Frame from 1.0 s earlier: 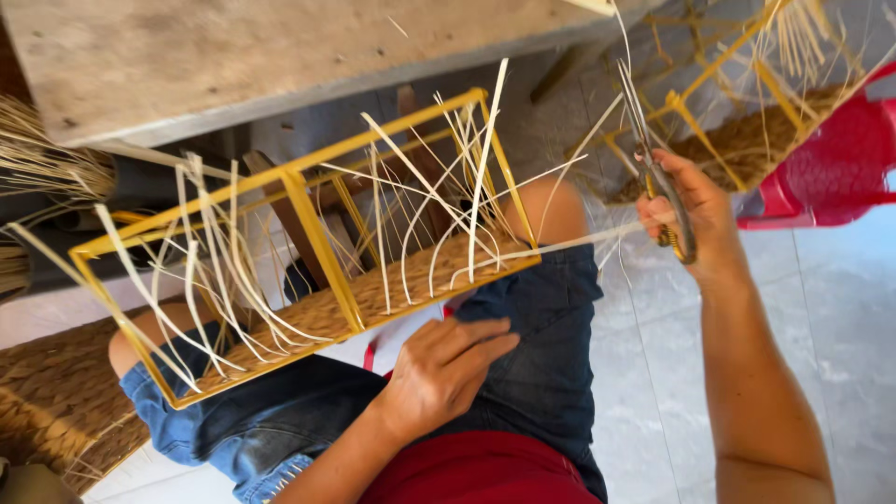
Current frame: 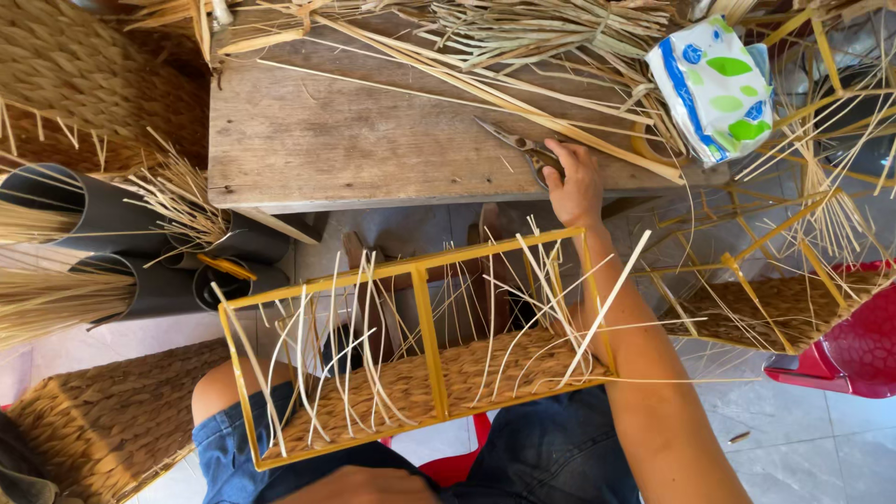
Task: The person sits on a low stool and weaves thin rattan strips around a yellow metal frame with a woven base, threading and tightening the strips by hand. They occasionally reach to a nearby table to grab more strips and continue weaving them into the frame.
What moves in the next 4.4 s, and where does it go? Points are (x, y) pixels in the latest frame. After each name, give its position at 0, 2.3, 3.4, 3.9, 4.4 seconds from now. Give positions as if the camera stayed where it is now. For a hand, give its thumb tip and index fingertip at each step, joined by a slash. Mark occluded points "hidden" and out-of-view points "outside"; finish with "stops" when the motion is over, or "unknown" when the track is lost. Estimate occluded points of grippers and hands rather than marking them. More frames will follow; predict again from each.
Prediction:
metal scissors: (529, 148) (519, 118) (528, 138) stops
long flat weaving strip: hidden hidden (665, 78) (847, 166) (521, 312)
right hand: (530, 147)/(531, 104) (577, 57)/(588, 36) (800, 49)/(780, 60) (892, 354)/(877, 349) outside/(645, 481)

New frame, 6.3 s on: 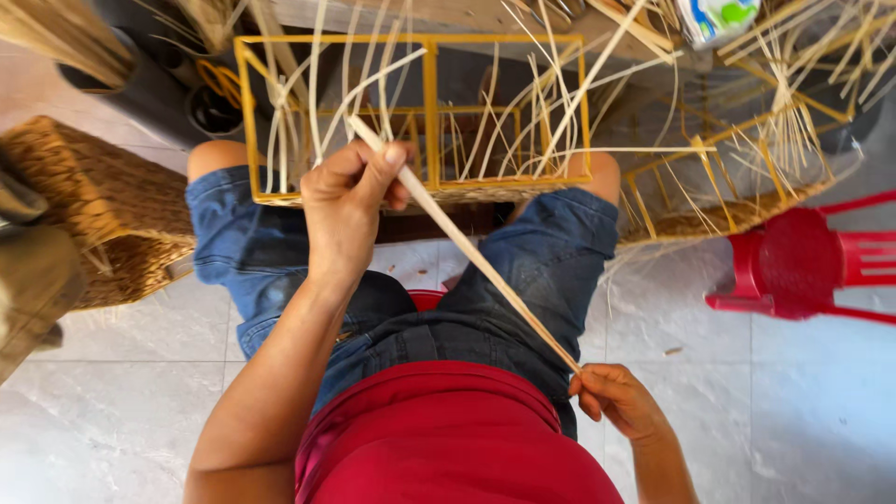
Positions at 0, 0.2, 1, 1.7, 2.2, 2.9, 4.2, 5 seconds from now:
yellow metal basket frame with woven base: (420, 119) (420, 119) (420, 119) (490, 137) stops
long flat weaving strip: (462, 241) (460, 291) (520, 245) (521, 241) (447, 246) (379, 254) (362, 246) (336, 216)
left hand: (401, 155)/(412, 162) (434, 221)/(437, 226) (273, 205)/(273, 193) (304, 196)/(299, 177) (301, 205)/(302, 162) (325, 207)/(296, 163) (298, 184)/(317, 184) (285, 195)/(290, 194)
right hand: (583, 370)/(569, 388) (604, 351)/(598, 331) (512, 192)/(503, 188) (507, 193)/(504, 188) (453, 244)/(444, 265) (378, 246)/(373, 276) (353, 222)/(348, 245) (342, 220)/(347, 222)

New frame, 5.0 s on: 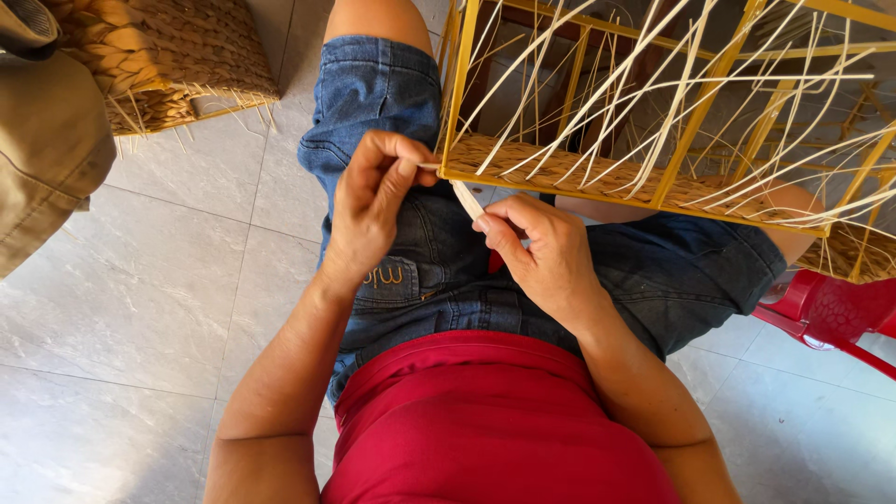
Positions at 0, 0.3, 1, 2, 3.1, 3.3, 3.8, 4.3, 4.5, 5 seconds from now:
yellow metal basket frame with woven base: (672, 109) (670, 113) (673, 114) (676, 111) (652, 109) (672, 122) (647, 133) (640, 134) stops
long flat weaving strip: (473, 210) (462, 220) (470, 223) (436, 250) (630, 51) (488, 188) (446, 70) (436, 71) (429, 76) (421, 75)
left hand: (414, 160)/(420, 157) (420, 181)/(425, 167) (419, 194)/(428, 184) (435, 192)/(437, 182) (417, 170)/(414, 158) (412, 167)/(411, 155) (411, 173)/(406, 159) (416, 174)/(416, 159) (416, 172)/(406, 152) (412, 176)/(410, 161)
right hand: (482, 220)/(483, 218) (467, 245)/(477, 235) (473, 245)/(487, 243) (432, 303)/(442, 292) (868, 12)/outside (558, 67)/(517, 59) (462, 46)/(448, 58) (458, 46)/(446, 62) (452, 44)/(441, 66) (450, 41)/(439, 62)

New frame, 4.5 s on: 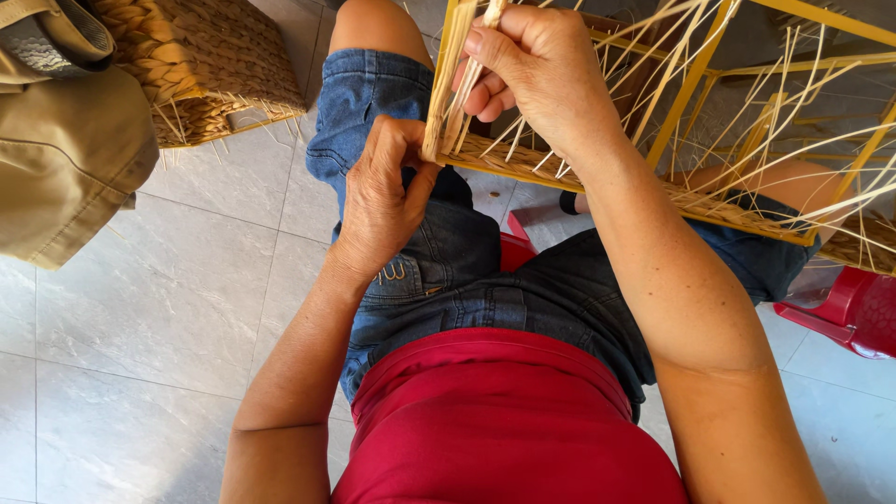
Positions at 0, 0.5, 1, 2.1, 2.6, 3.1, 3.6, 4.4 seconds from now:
yellow metal basket frame with woven base: (665, 115) (666, 118) (665, 119) (661, 132) (658, 127) (654, 127) (660, 134) (665, 136)
long flat weaving strip: (451, 63) (443, 62) (450, 70) (440, 75) (448, 79) (430, 74) (448, 88) (448, 120)
left hand: (438, 161)/(428, 140) (434, 165)/(432, 148) (431, 169)/(428, 149) (439, 169)/(436, 156) (432, 168)/(430, 145) (428, 170)/(422, 131) (419, 176)/(410, 166) (423, 164)/(418, 159)
right hand: (474, 29)/(463, 53) (472, 26)/(461, 50) (476, 32)/(466, 58) (471, 52)/(460, 70) (476, 50)/(462, 67) (445, 73)/(440, 89) (451, 88)/(457, 93) (434, 242)/(431, 241)

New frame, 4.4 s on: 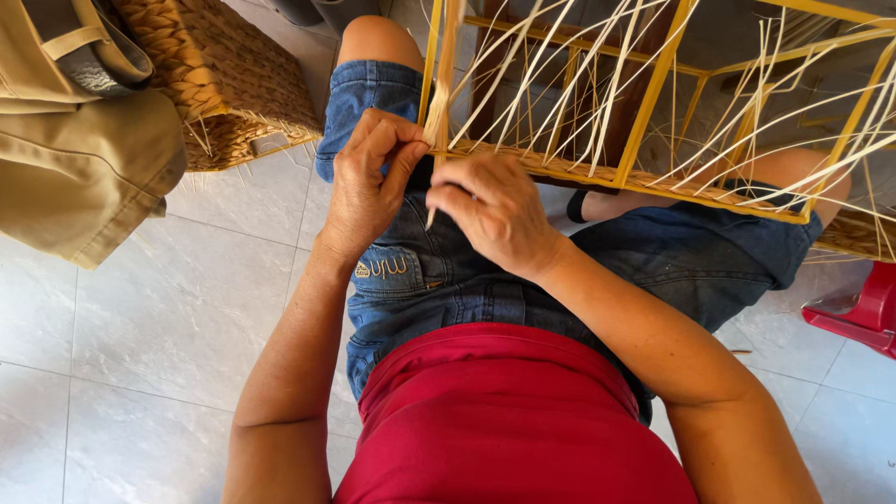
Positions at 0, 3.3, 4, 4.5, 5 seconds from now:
long flat weaving strip: (442, 98) (463, 66) (482, 76) (459, 100) (453, 82)
left hand: (422, 143)/(417, 138) (441, 139)/(440, 134) (443, 155)/(435, 143) (435, 159)/(434, 137) (438, 133)/(432, 139)

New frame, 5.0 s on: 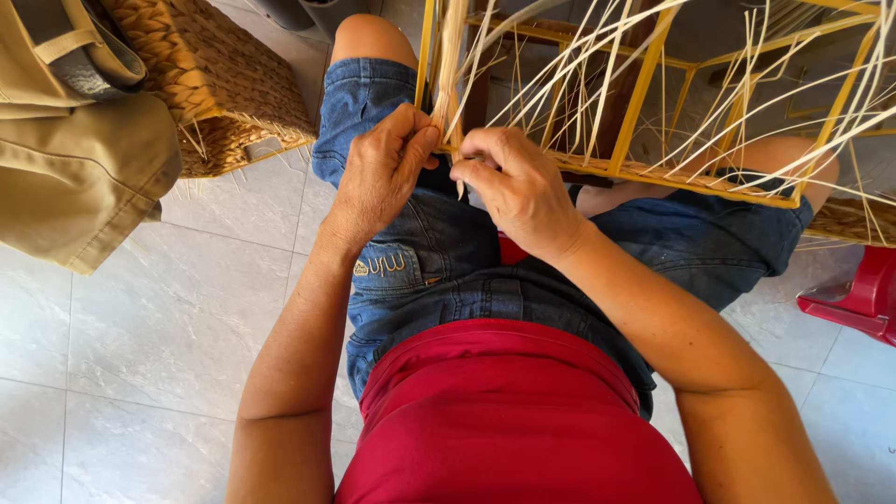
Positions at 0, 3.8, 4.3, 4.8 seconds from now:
long flat weaving strip: (448, 77) (474, 64) (448, 88) (459, 141)
left hand: (435, 129)/(429, 136) (447, 151)/(431, 134) (447, 137)/(440, 133) (450, 133)/(440, 124)

